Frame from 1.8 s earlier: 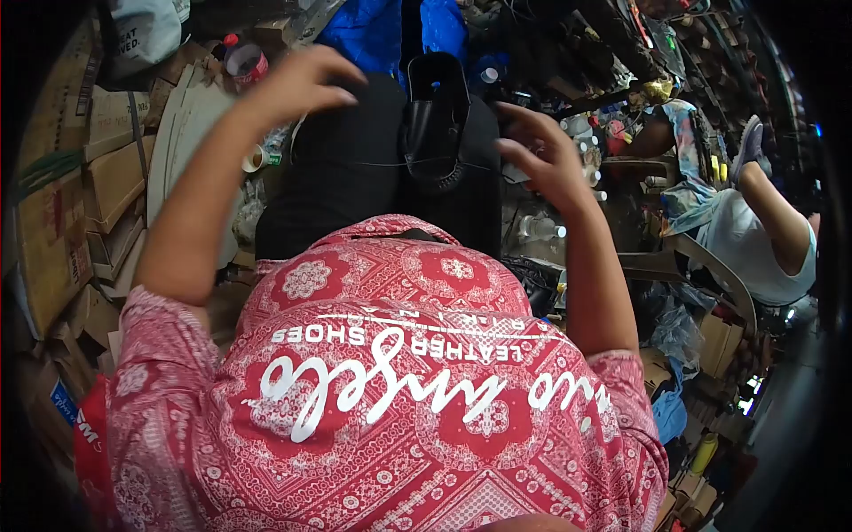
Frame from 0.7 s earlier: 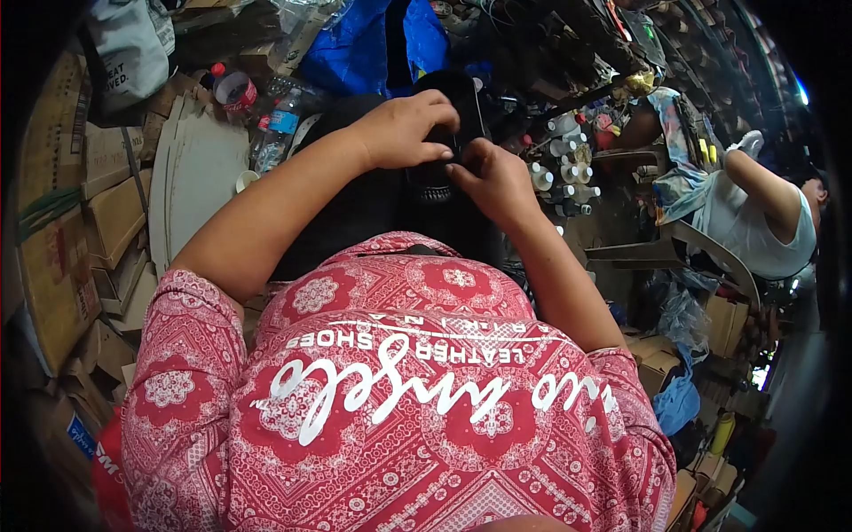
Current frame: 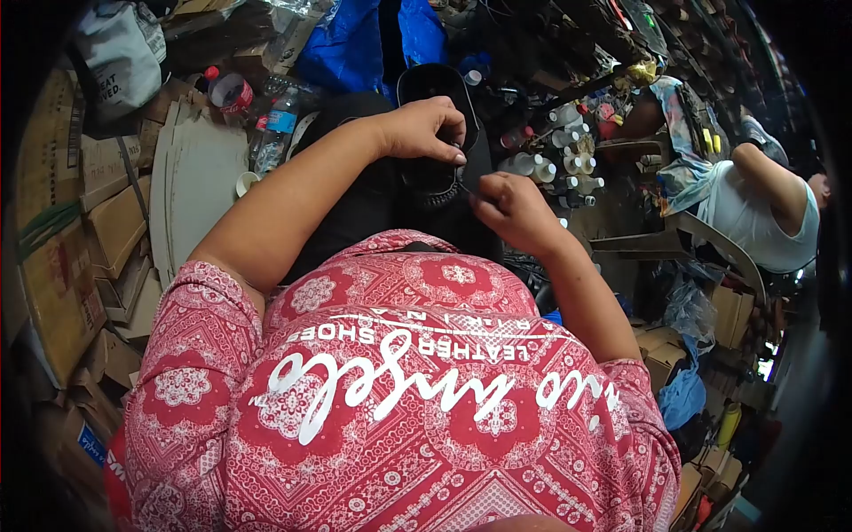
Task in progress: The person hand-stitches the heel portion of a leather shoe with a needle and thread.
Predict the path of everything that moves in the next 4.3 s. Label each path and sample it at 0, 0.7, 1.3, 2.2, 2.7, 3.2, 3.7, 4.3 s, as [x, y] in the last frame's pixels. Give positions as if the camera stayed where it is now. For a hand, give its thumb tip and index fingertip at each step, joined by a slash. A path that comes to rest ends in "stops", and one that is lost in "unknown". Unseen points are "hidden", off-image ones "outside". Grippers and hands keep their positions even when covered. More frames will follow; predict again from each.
sewing needle with black thread: hidden hidden hidden [356, 135] [413, 172] [441, 169] [443, 172] [447, 171]
stitching awl: [471, 193] [471, 183] [471, 177] [458, 178] [458, 179] [469, 176] stops
left hand: [459, 163]/[452, 146] [454, 161]/[460, 153] [440, 170]/[460, 156] [349, 138]/[345, 129] [392, 168]/[404, 165] [422, 168]/[435, 166] [424, 171]/[436, 169] [429, 173]/[435, 160]
right hand: [475, 198]/[492, 200] [492, 192]/[480, 180] [482, 185]/[470, 177] [475, 196]/[461, 178] [476, 202]/[460, 180] [483, 183]/[465, 174] [481, 186]/[464, 174] [471, 189]/[461, 171]

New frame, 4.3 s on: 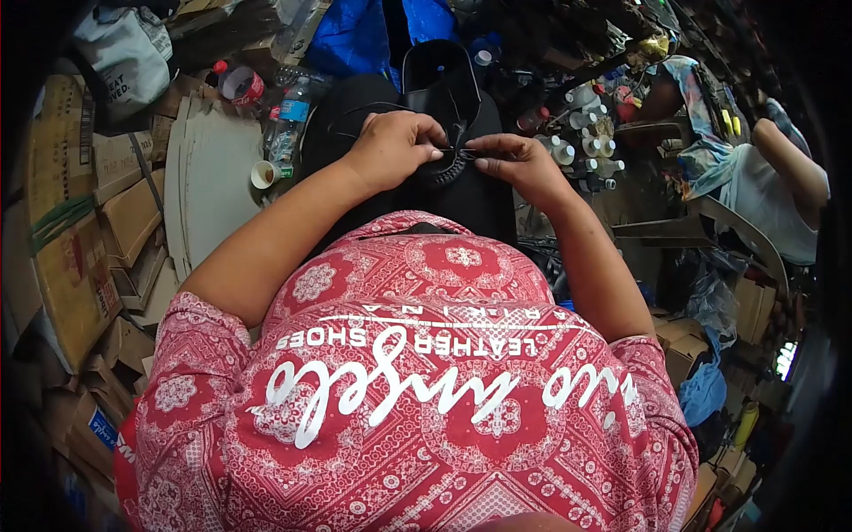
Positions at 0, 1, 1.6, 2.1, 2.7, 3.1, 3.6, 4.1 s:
black leather shoe: [441, 113] [441, 107] [446, 107] [444, 104] [422, 106] [429, 101] stops
sewing needle with black thread: [453, 149] [514, 170] hidden hidden [413, 142] [416, 154] [384, 132] [225, 167]
left hand: [433, 151]/[439, 138] [441, 149]/[445, 143] [446, 151]/[451, 150] [441, 152]/[445, 150] [389, 143]/[388, 139] [389, 158]/[394, 156] [365, 126]/[363, 129] [235, 165]/[229, 160]
right hand: [477, 166]/[467, 148] [518, 180]/[518, 177] [526, 150]/[531, 143] [490, 154]/[486, 152] [577, 110]/[567, 108] [437, 154]/[440, 133] [465, 122]/[448, 115] [590, 192]/[591, 185]

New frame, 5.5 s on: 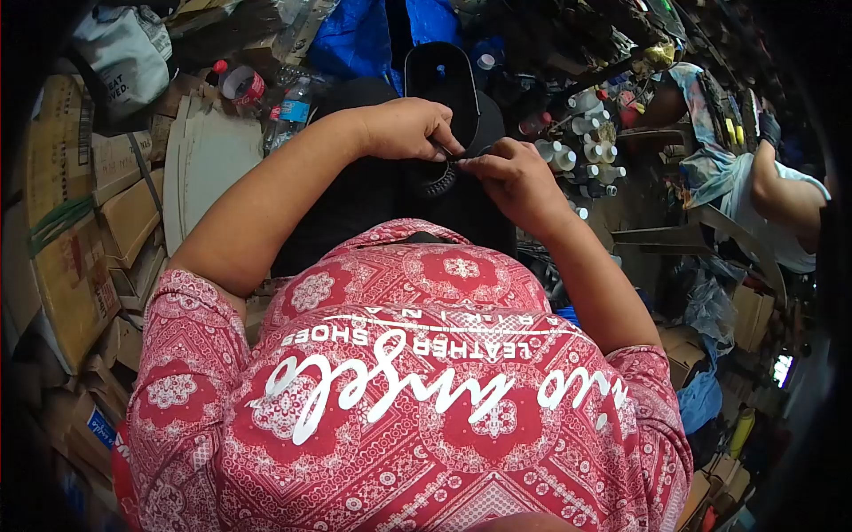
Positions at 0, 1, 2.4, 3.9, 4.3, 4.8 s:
left hand: [437, 165]/[456, 155] [322, 112]/[316, 120] [397, 137]/[406, 113] [453, 152]/[455, 133] [457, 151]/[462, 135] [440, 154]/[464, 143]
right hand: [484, 178]/[465, 169] [543, 159]/[535, 158] [449, 161]/[467, 152] [492, 185]/[478, 167] [484, 181]/[473, 165] [484, 173]/[470, 162]

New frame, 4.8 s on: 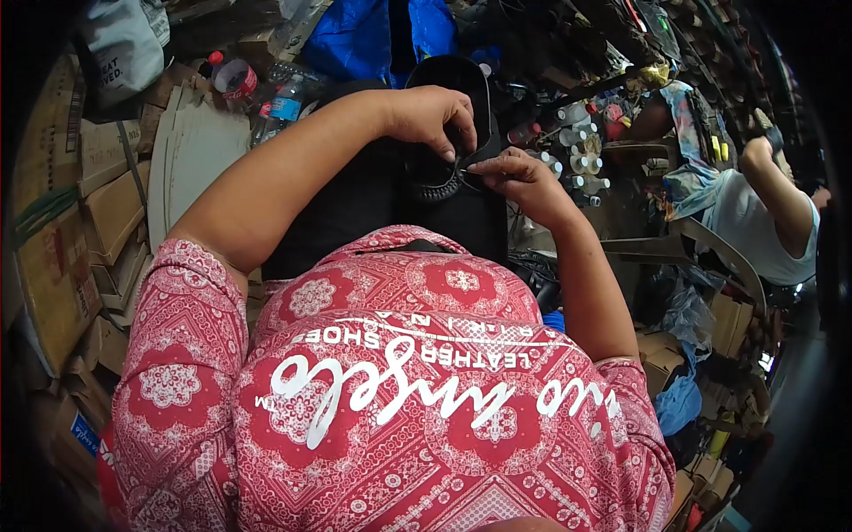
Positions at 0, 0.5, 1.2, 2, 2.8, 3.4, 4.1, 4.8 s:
sewing needle with black thread: hidden hidden hidden hidden [446, 166] [448, 167] [451, 168] [487, 170]
left hand: [444, 161]/[467, 151] [448, 161]/[468, 150] [449, 160]/[469, 154] [433, 152]/[460, 106] [421, 164]/[434, 160] [424, 166]/[435, 164] [440, 171]/[438, 159] [435, 164]/[440, 161]
right hand: [485, 182]/[473, 171] [485, 186]/[476, 175] [481, 180]/[472, 169] [474, 180]/[472, 168] [485, 183]/[469, 169] [486, 180]/[465, 169] [466, 178]/[462, 165] [492, 192]/[495, 188]

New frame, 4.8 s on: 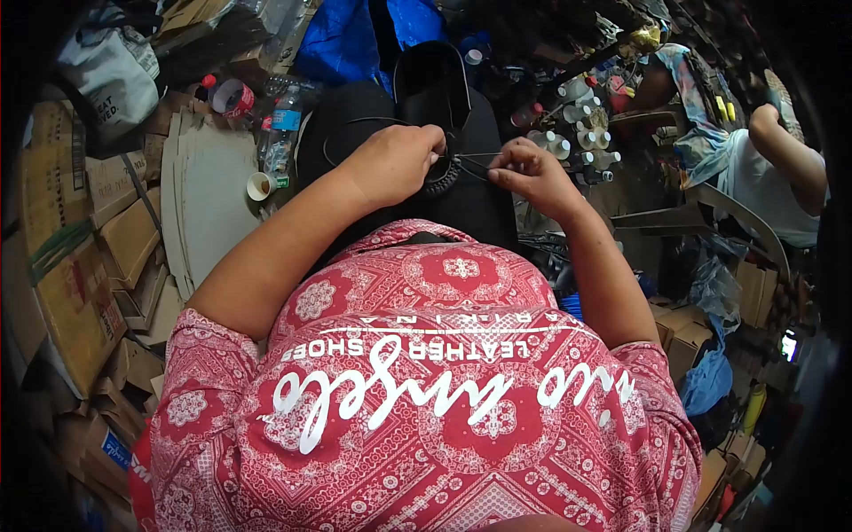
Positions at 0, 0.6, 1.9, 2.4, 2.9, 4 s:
left hand: [430, 154]/[435, 151] [433, 157]/[435, 152] [307, 124]/[306, 103] [446, 147]/[453, 120] [437, 152]/[458, 143] [382, 194]/[393, 162]
right hand: [492, 176]/[495, 172] [488, 155]/[485, 149] [586, 151]/[579, 139] [483, 152]/[477, 144] [475, 168]/[468, 159] [507, 152]/[498, 160]

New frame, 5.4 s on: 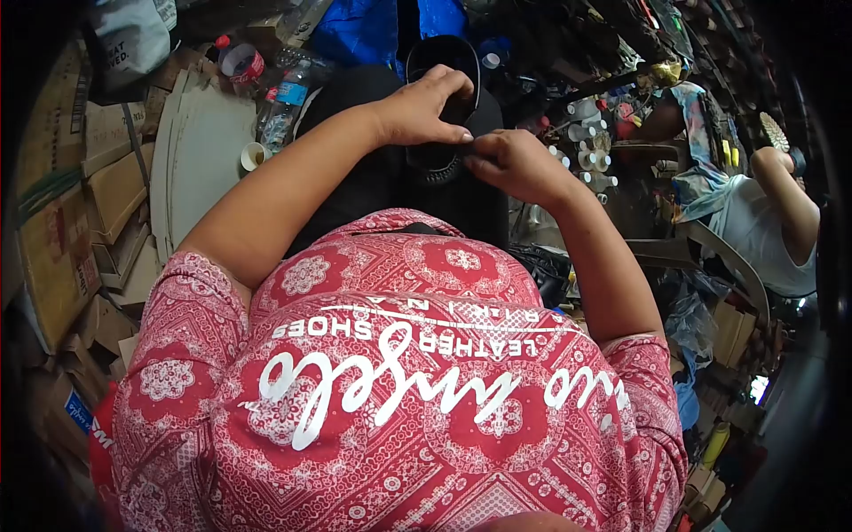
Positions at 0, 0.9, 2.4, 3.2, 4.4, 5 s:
sewing needle with black thread: hidden hidden [396, 139] [430, 143] [446, 146] [442, 146]
left hand: [464, 136]/[469, 94] [455, 135]/[457, 121] [378, 132]/[392, 126] [410, 144]/[419, 139] [414, 143]/[430, 140] [418, 155]/[428, 143]
right hand: [470, 163]/[479, 162] [497, 171]/[483, 155] [480, 178]/[463, 155] [483, 177]/[467, 156] [487, 156]/[468, 148] [481, 163]/[466, 147]

